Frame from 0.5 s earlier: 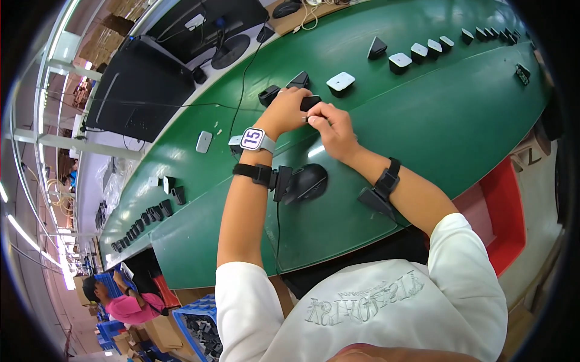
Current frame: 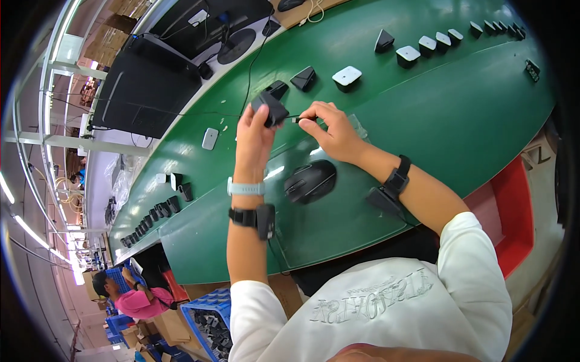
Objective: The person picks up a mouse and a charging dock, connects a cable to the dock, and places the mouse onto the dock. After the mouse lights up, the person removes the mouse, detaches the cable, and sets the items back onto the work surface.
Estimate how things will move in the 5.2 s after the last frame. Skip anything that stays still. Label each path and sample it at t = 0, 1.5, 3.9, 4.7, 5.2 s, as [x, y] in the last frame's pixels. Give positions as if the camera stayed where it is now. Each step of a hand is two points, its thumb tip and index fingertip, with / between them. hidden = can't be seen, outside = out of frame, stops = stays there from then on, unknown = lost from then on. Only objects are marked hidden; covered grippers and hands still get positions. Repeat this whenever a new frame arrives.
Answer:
black wireless mouse: [311, 181] [312, 179] [334, 162] stops
black charging dock with white base: [269, 109] [248, 152] [295, 151] [310, 146] [201, 174]
thin black charging cable: [249, 80] [242, 105] [275, 108] [282, 125] [295, 96]
left hand: [270, 106]/[272, 98] [242, 153]/[255, 137] [307, 156]/[295, 143] [315, 159]/[305, 128] [199, 166]/[190, 171]
right hand: [304, 124]/[305, 121] [322, 180]/[298, 156] [320, 138]/[311, 127] [328, 127]/[328, 124] [345, 106]/[347, 105]

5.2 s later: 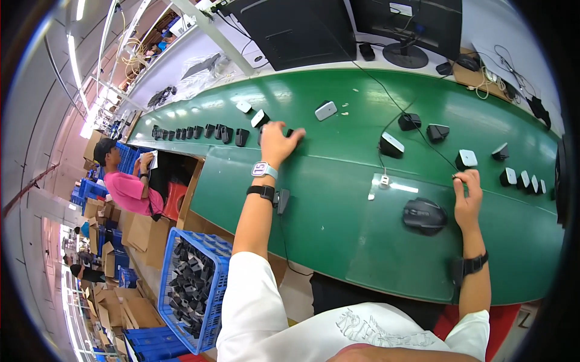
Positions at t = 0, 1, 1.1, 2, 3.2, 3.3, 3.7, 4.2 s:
black wireless mouse: [424, 215] [424, 215] [424, 215] [424, 215] [442, 189] [443, 197] [445, 197] [447, 201]
black charging dock with white base: [245, 108] [368, 175] [393, 181] [409, 174] [415, 193] [409, 196] [405, 199] [405, 204]
left hand: [291, 126]/[277, 124] [361, 155]/[370, 164] [391, 163]/[393, 174] [404, 165]/[415, 170] [426, 206]/[425, 175] [426, 206]/[425, 177] [424, 211]/[424, 187] [421, 211]/[424, 189]
right hand: [455, 179]/[456, 180] [436, 189]/[441, 187] [434, 191]/[438, 187] [445, 193]/[457, 172] [435, 208]/[457, 171] [434, 211]/[458, 177] [435, 213]/[458, 181] [432, 221]/[459, 180]

